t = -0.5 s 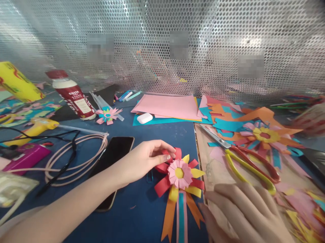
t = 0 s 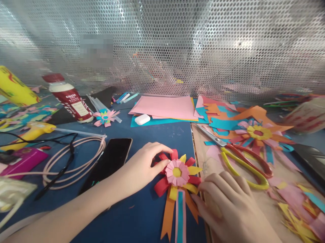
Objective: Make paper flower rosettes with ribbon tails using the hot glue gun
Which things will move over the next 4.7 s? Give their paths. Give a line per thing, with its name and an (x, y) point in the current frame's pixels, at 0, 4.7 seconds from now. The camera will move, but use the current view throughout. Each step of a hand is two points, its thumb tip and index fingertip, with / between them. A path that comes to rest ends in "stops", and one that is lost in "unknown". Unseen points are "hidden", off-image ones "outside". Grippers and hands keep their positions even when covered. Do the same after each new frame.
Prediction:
left hand: (166, 160)/(173, 156) (217, 160)/(194, 163)

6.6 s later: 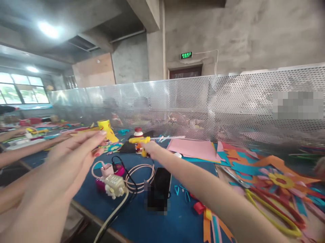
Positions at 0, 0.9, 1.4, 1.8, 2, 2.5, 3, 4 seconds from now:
red and pink paper flower: (201, 206) (201, 206) (201, 206) (201, 206) (201, 206) (201, 206) (209, 198) (218, 176)
yellow hot glue gun: (141, 142) (122, 159) stops
yellow paper petal: (187, 158) (178, 159) (234, 188) (243, 206) (240, 200) (238, 204) (244, 194) (238, 196)
left hand: (105, 136)/(106, 133) (180, 154)/(179, 159) (198, 181)/(197, 177) (155, 165)/(153, 162) (153, 142)/(149, 139) (157, 143)/(153, 141) (211, 192)/(203, 183) (224, 174)/(220, 164)
right hand: (141, 138)/(141, 139) (183, 160)/(175, 153) (240, 191)/(235, 187) (250, 211)/(244, 205) (247, 205)/(241, 200) (245, 206)/(242, 203) (248, 201)/(251, 203) (243, 200)/(245, 211)

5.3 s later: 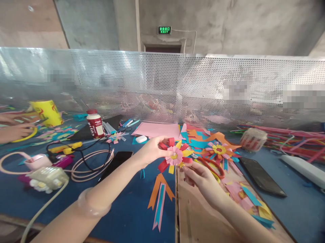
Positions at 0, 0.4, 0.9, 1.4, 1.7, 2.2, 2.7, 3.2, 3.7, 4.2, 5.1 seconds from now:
red and pink paper flower: (174, 156) (174, 154) (175, 155) (176, 155) (175, 155) (175, 154) (175, 156) (176, 157) (175, 157) (180, 162) (180, 166)
left hand: (174, 154)/(175, 144) (174, 152)/(174, 140) (174, 152)/(174, 141) (175, 152)/(174, 139) (175, 152)/(174, 139) (175, 152)/(174, 139) (175, 152)/(175, 140) (175, 154)/(175, 141) (174, 153)/(175, 141) (180, 158)/(181, 145) (179, 154)/(183, 160)
right hand: (183, 167)/(184, 175) (184, 166)/(185, 172) (184, 164)/(182, 171) (184, 166)/(184, 167) (185, 165)/(192, 166) (186, 165)/(191, 158) (187, 165)/(190, 154) (190, 163)/(189, 157) (193, 159)/(190, 157) (185, 165)/(188, 164) (196, 171)/(189, 165)

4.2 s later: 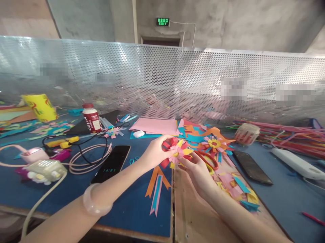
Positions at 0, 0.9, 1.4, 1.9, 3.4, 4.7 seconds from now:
left hand: (176, 151)/(177, 139) (175, 147)/(179, 152) (175, 150)/(173, 139) (177, 153)/(175, 141) (175, 150)/(174, 153) (177, 159)/(175, 152)
right hand: (181, 157)/(184, 156) (191, 162)/(184, 156) (187, 151)/(181, 152) (185, 154)/(184, 160) (190, 163)/(183, 160) (182, 156)/(179, 156)

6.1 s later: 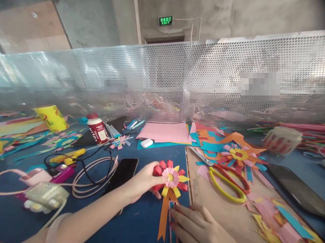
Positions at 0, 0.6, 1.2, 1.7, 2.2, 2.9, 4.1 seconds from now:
red and pink paper flower: (171, 178) (169, 181) (170, 186) stops
yellow paper petal: (177, 192) (175, 197) (177, 202) stops
orange, pink and blue ribbon tails: (171, 214) (171, 216) (171, 221) (172, 225) stops
left hand: (173, 178)/(169, 171) (170, 181)/(167, 174) (162, 190)/(168, 180) (160, 240)/(163, 229) (157, 239)/(162, 230) (155, 236)/(162, 224) (158, 239)/(170, 228)
right hand: (182, 234)/(172, 225) (184, 236)/(172, 224) (185, 230)/(173, 225) (181, 232)/(174, 220) (177, 232)/(170, 219) (194, 224)/(181, 218) (194, 224)/(183, 217)

